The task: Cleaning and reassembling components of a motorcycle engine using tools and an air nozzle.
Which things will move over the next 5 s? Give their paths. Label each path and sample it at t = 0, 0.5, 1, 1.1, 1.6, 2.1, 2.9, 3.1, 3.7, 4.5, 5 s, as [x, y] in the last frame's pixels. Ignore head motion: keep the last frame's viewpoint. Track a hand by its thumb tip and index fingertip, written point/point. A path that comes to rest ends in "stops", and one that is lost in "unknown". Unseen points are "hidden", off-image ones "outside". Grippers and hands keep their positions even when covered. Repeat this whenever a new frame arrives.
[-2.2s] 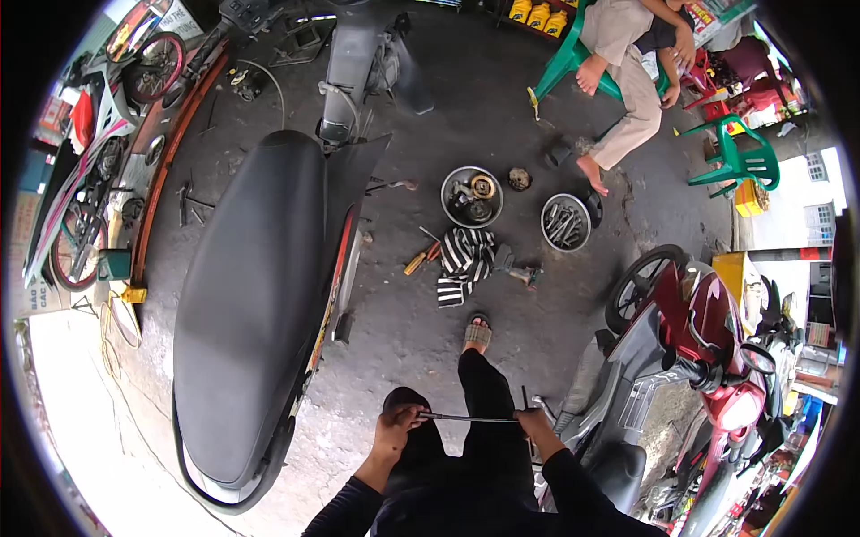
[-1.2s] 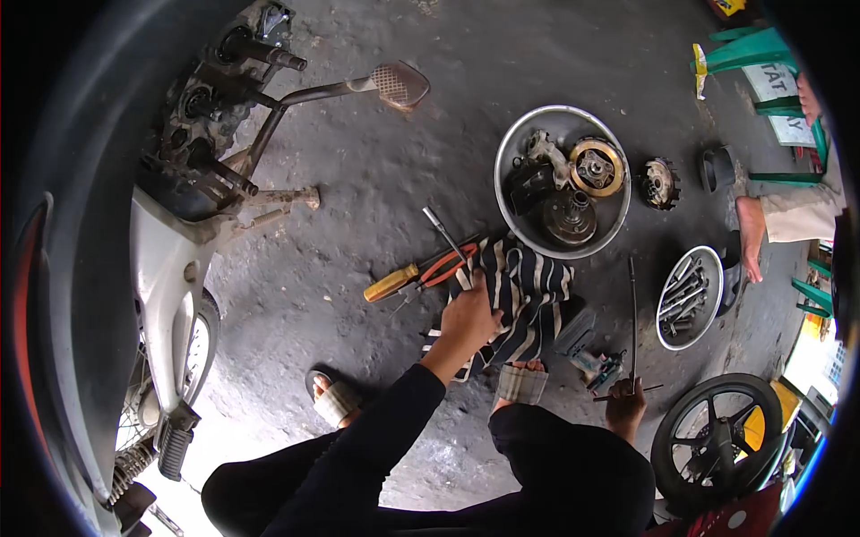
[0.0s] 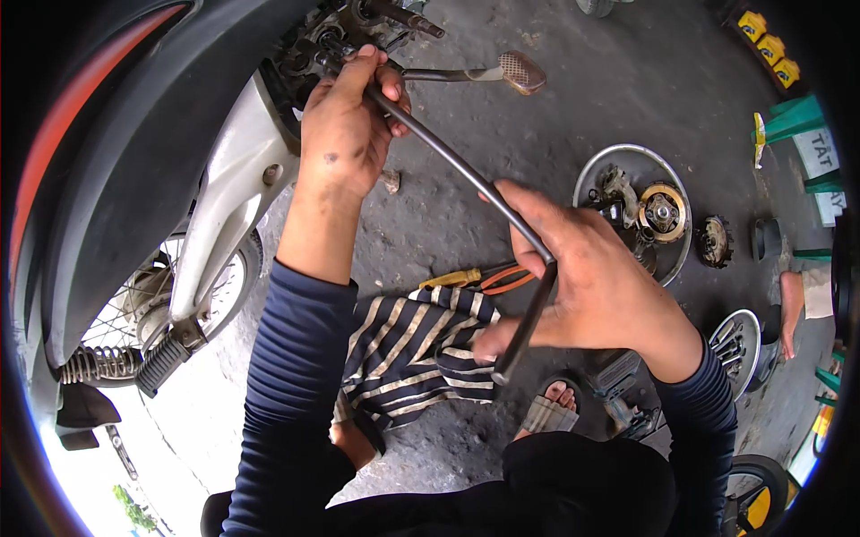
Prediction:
steel T-handle socket wrench: [464, 168] [426, 133] [426, 110] [423, 106] [425, 113] [433, 136] [450, 100] [434, 105] [399, 104] [430, 102] [435, 145]
left hand: [368, 47]/[389, 59] [350, 23]/[361, 32] [334, 16]/[348, 23] [336, 21]/[349, 27] [316, 18]/[354, 34] [329, 34]/[354, 57] [349, 79]/[288, 48] [357, 80]/[292, 50] [349, 98]/[305, 65] [391, 112]/[377, 74] [385, 159]/[381, 127]
right hand: [489, 324]/[501, 197] [462, 195]/[460, 173] [489, 166]/[479, 151] [495, 172]/[478, 143] [476, 135]/[433, 155] [512, 155]/[486, 186] [496, 151]/[519, 138] [477, 164]/[489, 138] [473, 188]/[485, 175] [490, 170]/[499, 161] [531, 271]/[530, 231]

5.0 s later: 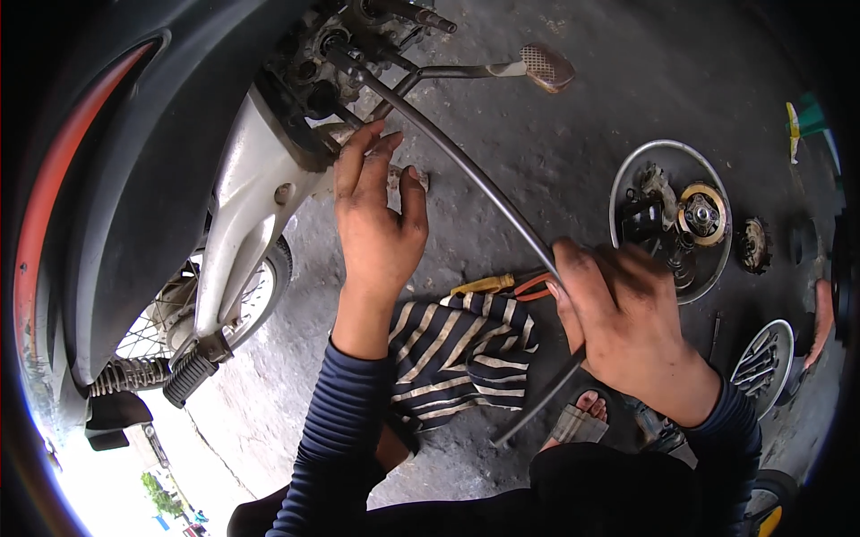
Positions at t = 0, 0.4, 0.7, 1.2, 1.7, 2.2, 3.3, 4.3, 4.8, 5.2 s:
steel T-handle socket wrench: [457, 154] [539, 319] [534, 317] [537, 304] [550, 221] [543, 261] stops
left hand: [408, 167]/[401, 133] [377, 90]/[359, 74] [375, 98]/[364, 97] [373, 87]/[365, 86] [396, 111]/[373, 85] [401, 95]/[365, 72] [391, 121]/[369, 96] [402, 112]/[368, 63] [397, 122]/[362, 64] [404, 117]/[373, 67]
right hand: [564, 292]/[563, 250] [565, 388]/[571, 369] [565, 380]/[567, 369] [572, 368]/[576, 355] [578, 309]/[583, 287] [350, 34]/[354, 31] [336, 21]/[328, 21] [336, 28]/[335, 32] [322, 37]/[325, 35] [333, 25]/[321, 36]

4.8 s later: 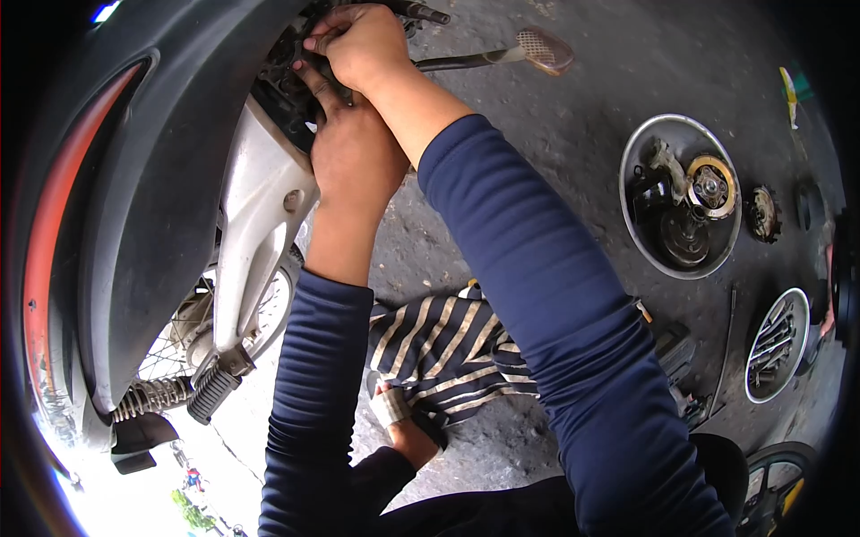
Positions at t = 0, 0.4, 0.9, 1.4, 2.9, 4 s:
steel T-handle socket wrench: [557, 246] [557, 246] [557, 246] [557, 246] [534, 284] [540, 289]
left hand: [396, 120]/[355, 66] [403, 115]/[366, 68] [426, 165]/[388, 111] [436, 168]/[404, 121] [373, 97]/[295, 69] [371, 97]/[288, 72]
right hand: [311, 43]/[314, 42] [321, 31]/[310, 43] [299, 51]/[318, 42] [313, 54]/[304, 46] [559, 357]/[560, 362] [567, 362]/[571, 362]

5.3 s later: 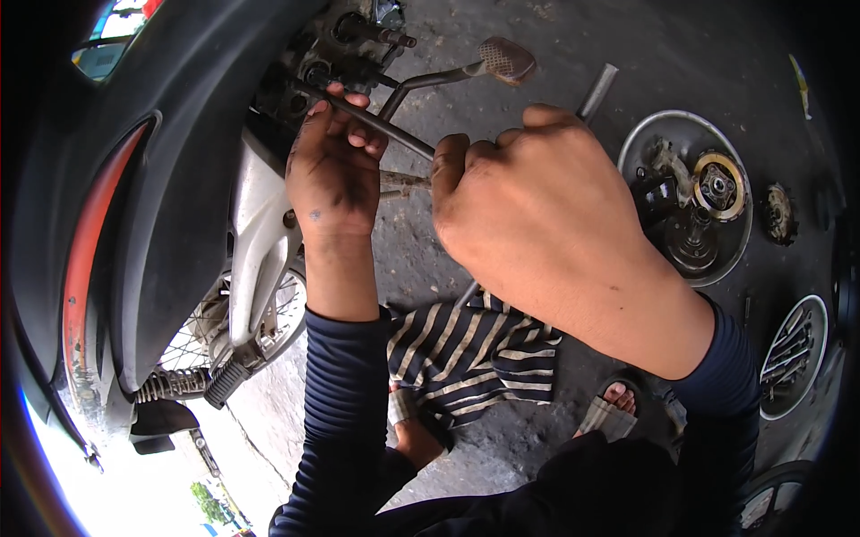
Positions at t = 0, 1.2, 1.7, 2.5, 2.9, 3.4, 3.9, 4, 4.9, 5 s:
steel T-handle socket wrench: [403, 138] [383, 172] [358, 203] [413, 181] [424, 153] [430, 142] [421, 150] stops
left hand: [315, 105]/[335, 91] [314, 135]/[352, 114] [306, 155]/[340, 134] [339, 125]/[365, 120] [329, 95]/[359, 104] [329, 92]/[357, 100] [331, 93]/[358, 104] [332, 95]/[357, 107] [336, 97]/[361, 103] [340, 97]/[364, 102]
right hand: [480, 213]/[477, 187] [422, 207]/[422, 207] [380, 235]/[387, 236] [483, 266]/[483, 268] [450, 248]/[449, 217] [463, 202]/[462, 214] [451, 209]/[453, 220] [452, 208]/[454, 219] [455, 207]/[459, 210] [457, 206]/[461, 210]

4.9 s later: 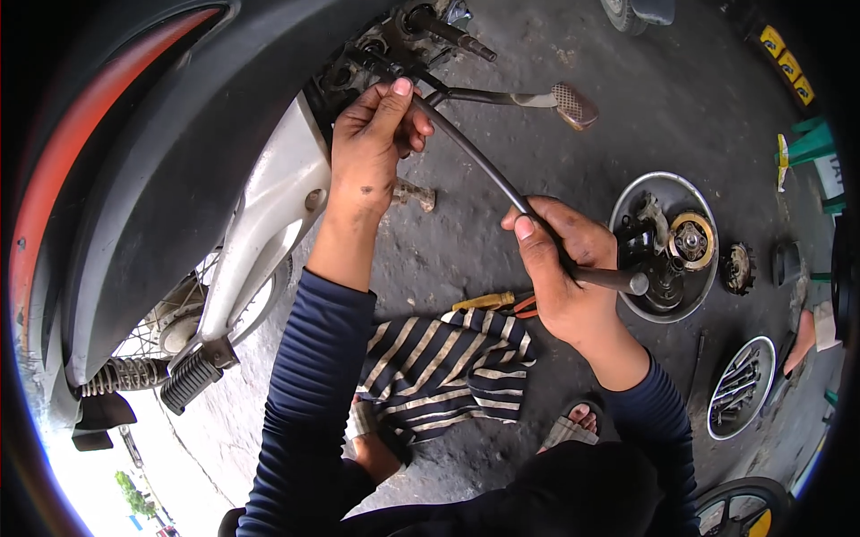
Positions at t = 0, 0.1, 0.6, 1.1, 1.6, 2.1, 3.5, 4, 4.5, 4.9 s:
steel T-handle socket wrench: [477, 158] [478, 159] [477, 153] [477, 154] [479, 192] [481, 190] [488, 184] [484, 163] [501, 165] [506, 169]
left hand: [401, 83]/[419, 97] [404, 84]/[422, 98] [406, 81]/[415, 105] [408, 95]/[407, 111] [496, 154]/[462, 161] [494, 155]/[464, 160] [496, 155]/[466, 158] [495, 137]/[469, 143] [510, 138]/[484, 142] [505, 155]/[484, 154]
right hand: [519, 227]/[515, 230] [521, 226]/[518, 231] [524, 215]/[517, 223] [524, 225]/[522, 221] [515, 251]/[510, 232] [515, 249]/[509, 233] [524, 246]/[518, 241] [524, 221]/[520, 228] [530, 218]/[538, 190] [508, 265]/[631, 117]

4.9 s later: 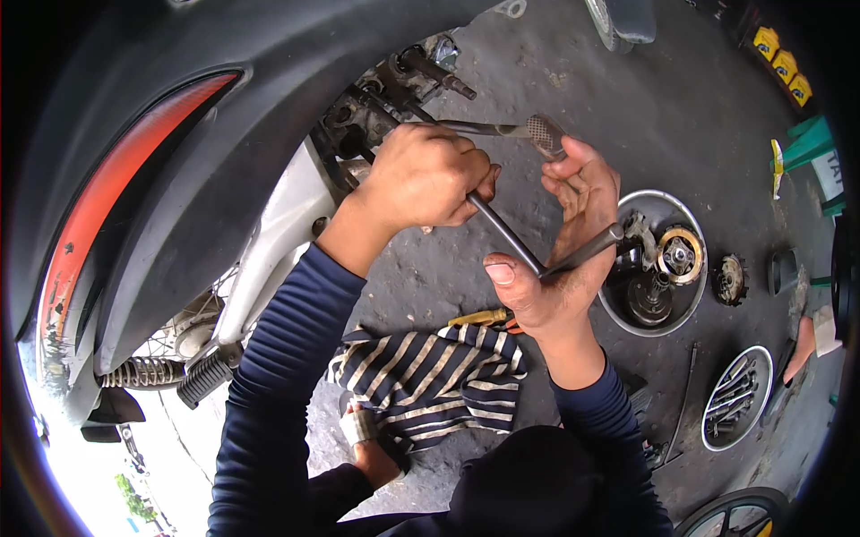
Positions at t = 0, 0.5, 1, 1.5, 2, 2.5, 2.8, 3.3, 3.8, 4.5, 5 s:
steel T-handle socket wrench: [473, 199] [466, 203] [471, 198] [506, 225] [461, 208] [461, 188] [439, 168] [445, 176] [445, 171] [445, 175] [448, 177]
left hand: [479, 184]/[459, 185] [476, 184]/[455, 185] [477, 179]/[462, 179] [505, 214]/[496, 205] [472, 163]/[446, 178] [502, 234]/[506, 181] [593, 294]/[569, 248] [583, 278]/[566, 252] [570, 287]/[567, 253] [566, 286]/[557, 258] [571, 297]/[556, 268]
right hand: [465, 281]/[581, 145] [498, 345]/[643, 152] [604, 306]/[657, 171] [547, 260]/[534, 258] [494, 257]/[496, 238] [510, 263]/[500, 228] [475, 284]/[487, 254] [476, 305]/[496, 262] [469, 318]/[487, 261] [461, 304]/[478, 263] [461, 295]/[477, 253]

